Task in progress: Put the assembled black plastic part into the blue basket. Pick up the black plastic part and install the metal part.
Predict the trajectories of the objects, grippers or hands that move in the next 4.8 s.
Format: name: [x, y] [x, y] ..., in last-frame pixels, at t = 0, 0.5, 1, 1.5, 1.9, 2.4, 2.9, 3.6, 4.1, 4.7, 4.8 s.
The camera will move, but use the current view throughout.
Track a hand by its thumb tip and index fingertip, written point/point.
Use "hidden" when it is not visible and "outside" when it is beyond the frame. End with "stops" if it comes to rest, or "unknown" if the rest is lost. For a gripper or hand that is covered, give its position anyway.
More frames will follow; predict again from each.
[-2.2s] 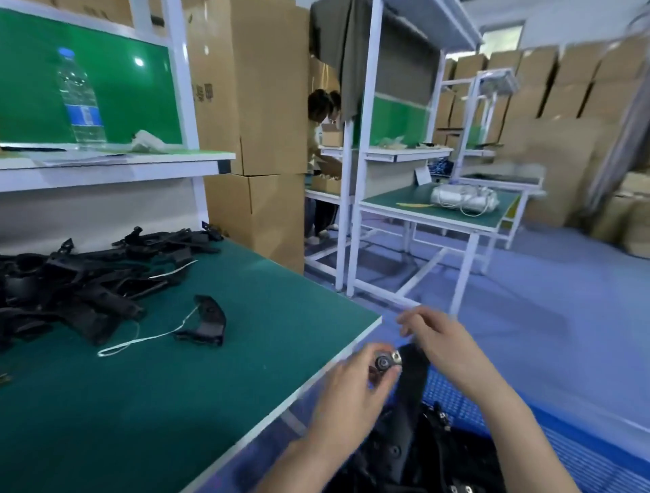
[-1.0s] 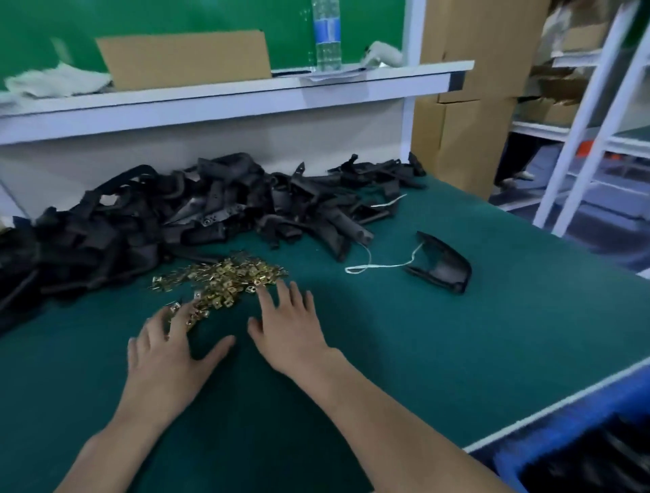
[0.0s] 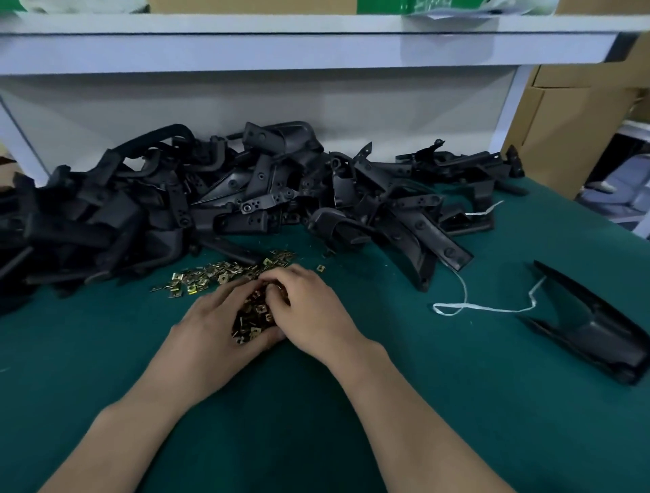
black plastic bracket: [407, 254] [407, 254] [406, 230] [417, 227] [374, 297] [389, 285] [388, 287] [385, 289] [381, 292] [354, 341] [343, 370]
heap of brass clips: [252, 303] [271, 302] [271, 300] [270, 297] [262, 303] [241, 315] stops
left hand: [280, 330]/[264, 274] [275, 324]/[269, 296] [273, 323]/[269, 299] [258, 314]/[255, 303] [238, 319]/[233, 312] [298, 327]/[321, 306] [307, 330]/[314, 315] [315, 341]/[314, 317] [312, 328]/[323, 317] [309, 323]/[314, 319] [313, 325]/[319, 324]
right hand: [269, 284]/[258, 275] [357, 241]/[362, 215] [395, 244]/[386, 227] [420, 243]/[410, 231] [372, 298]/[356, 288] [378, 278]/[374, 280] [382, 279]/[367, 281] [378, 281]/[374, 280] [372, 284]/[370, 282] [411, 272]/[431, 238] [424, 271]/[444, 223]

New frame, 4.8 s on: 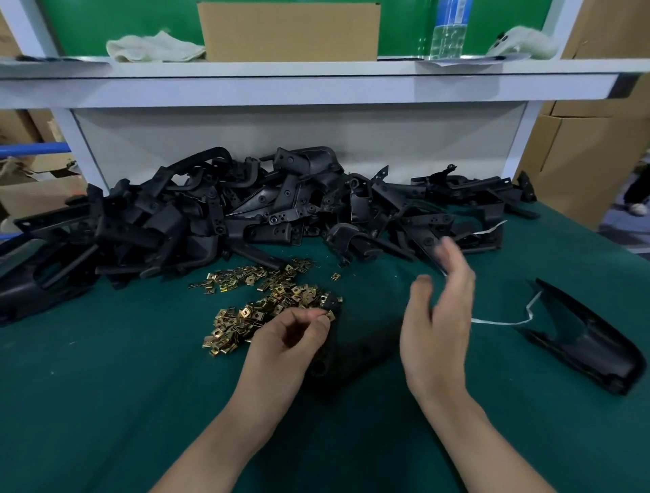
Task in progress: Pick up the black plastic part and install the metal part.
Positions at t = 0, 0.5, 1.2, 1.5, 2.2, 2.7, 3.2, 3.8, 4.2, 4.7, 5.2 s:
small brass clip: [329, 316] [334, 318] [329, 324] [333, 320] [336, 319] [337, 324] [342, 328] [345, 328] [348, 333] stops
left hand: [327, 318]/[332, 317] [330, 319]/[339, 326] [320, 315]/[335, 308] [324, 322]/[338, 306] [328, 325]/[340, 309] [328, 328]/[342, 315] [338, 332]/[349, 321] [338, 331]/[352, 321] [339, 338]/[353, 328] [340, 339]/[352, 328] [336, 335]/[356, 327]
right hand: [424, 277]/[442, 237] [359, 303]/[341, 305] [357, 300]/[350, 306] [361, 298]/[345, 307] [362, 295]/[339, 308] [370, 291]/[345, 314] [376, 289]/[351, 309] stops

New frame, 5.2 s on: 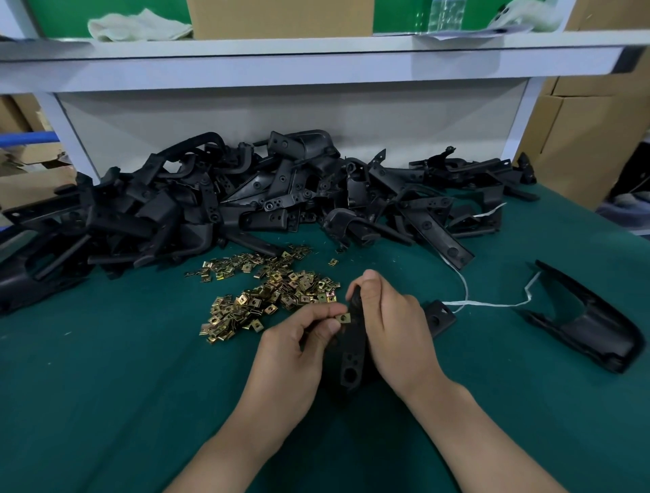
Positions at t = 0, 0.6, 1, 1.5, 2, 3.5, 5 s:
black plastic bracket: [353, 344] [347, 340] [344, 345] [343, 348] [342, 332] [343, 335] [336, 311]
small brass clip: [344, 318] [344, 312] [336, 318] [341, 321] [345, 311] [356, 317] [348, 295]
left hand: [333, 319]/[353, 311] [338, 317]/[349, 302] [330, 310]/[343, 307] [336, 314]/[343, 316] [363, 334]/[369, 327] [361, 342]/[360, 315] [269, 313]/[246, 289]
right hand: [370, 271]/[350, 297] [374, 276]/[354, 293] [360, 278]/[344, 295] [362, 279]/[352, 293] [373, 276]/[359, 290] [380, 276]/[362, 289] [359, 309]/[340, 289]

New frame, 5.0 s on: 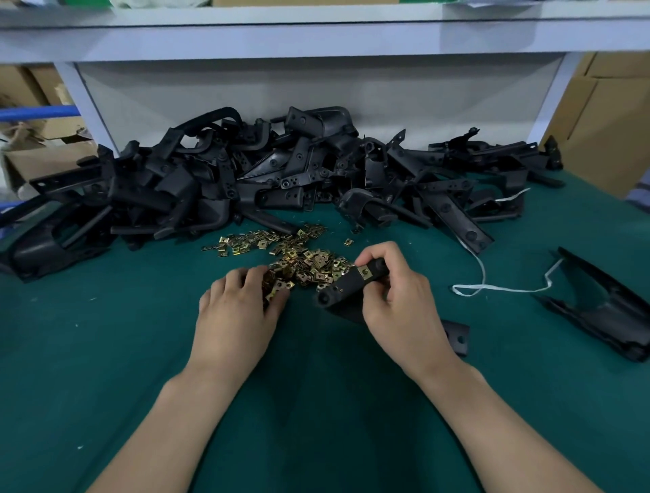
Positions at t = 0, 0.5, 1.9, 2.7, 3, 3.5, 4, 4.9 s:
small brass clip: hidden hidden [317, 262] [294, 260] [294, 260] [303, 259] [319, 274] [327, 280]
left hand: [284, 287]/[262, 264] [265, 273]/[264, 275] [314, 271]/[328, 247] [290, 252]/[294, 263] [285, 257]/[300, 256] [295, 263]/[309, 261] [314, 272]/[324, 268] [321, 274]/[331, 274]

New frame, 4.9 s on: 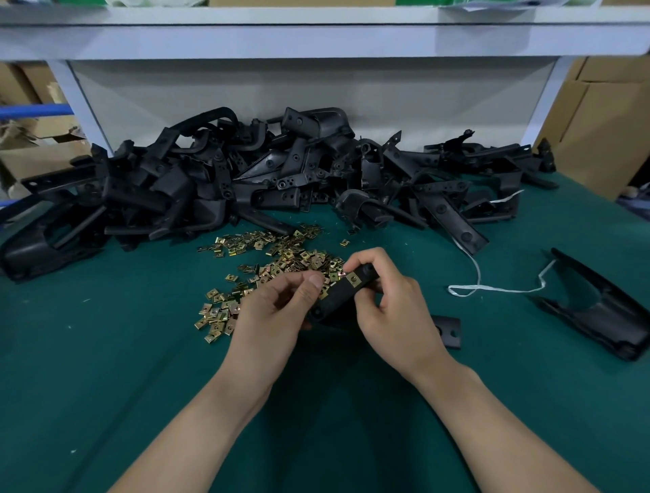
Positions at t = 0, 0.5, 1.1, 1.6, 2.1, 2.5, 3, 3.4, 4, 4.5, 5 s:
black plastic bracket: [344, 294] [349, 285] stops
small brass clip: [353, 278] [362, 272] [362, 272] [361, 273] [361, 273] [361, 274] [359, 276] [361, 275] [364, 275] [369, 271] [365, 275]
small brass clip: [324, 281] [328, 279] [329, 284] [329, 286] [330, 289] [331, 292] [332, 296] stops
left hand: [318, 274]/[328, 275] [340, 302]/[334, 262] [340, 303]/[334, 270] [341, 305]/[336, 271] [340, 308]/[334, 274] [339, 309]/[335, 279] [339, 310]/[342, 278] [342, 313]/[335, 287] [345, 314]/[339, 289] [344, 309]/[335, 285] [344, 313]/[335, 295]
right hand: [364, 292]/[346, 271] [370, 288]/[353, 264] [371, 288]/[355, 264] [371, 287]/[355, 264] [370, 287]/[352, 266] [369, 287]/[352, 267] [369, 289]/[351, 269] [370, 288]/[353, 268] [371, 289]/[355, 271] [373, 285]/[363, 267] [372, 292]/[356, 273]

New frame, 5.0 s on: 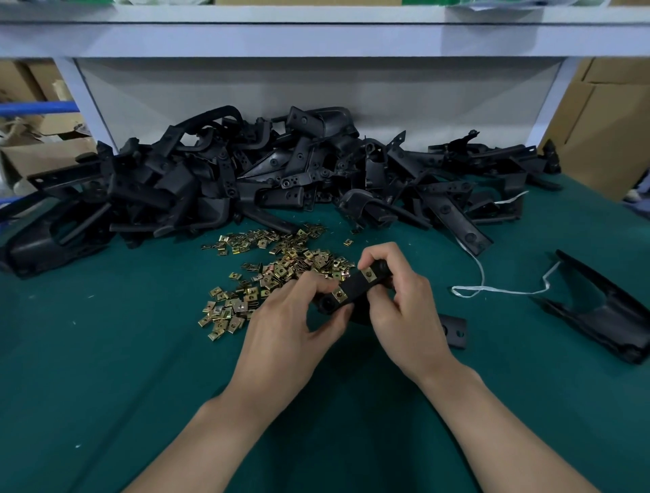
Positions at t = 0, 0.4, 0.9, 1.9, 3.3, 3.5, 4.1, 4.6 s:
black plastic bracket: [355, 288] [342, 276] [345, 294] [341, 308] [340, 307] [330, 238] [327, 258] [317, 244]
small brass clip: [370, 274] [353, 261] [349, 260] [342, 259] [349, 269] [338, 287] [332, 287] [343, 267]
small brass clip: [340, 295] [328, 283] [323, 277] [313, 265] [316, 270] [315, 271] [312, 273] [310, 274]
left hand: [348, 313]/[339, 294] [340, 296]/[324, 284] [297, 258]/[326, 267] [314, 281]/[318, 253] [310, 282]/[319, 257] [322, 275]/[321, 277] [339, 297]/[335, 263] [315, 282]/[318, 254]
right hand: [376, 292]/[360, 272] [363, 278]/[370, 229] [323, 306]/[328, 249] [366, 245]/[323, 255] [340, 293]/[342, 262] [339, 270]/[340, 272] [349, 259]/[339, 275] [339, 278]/[348, 240]

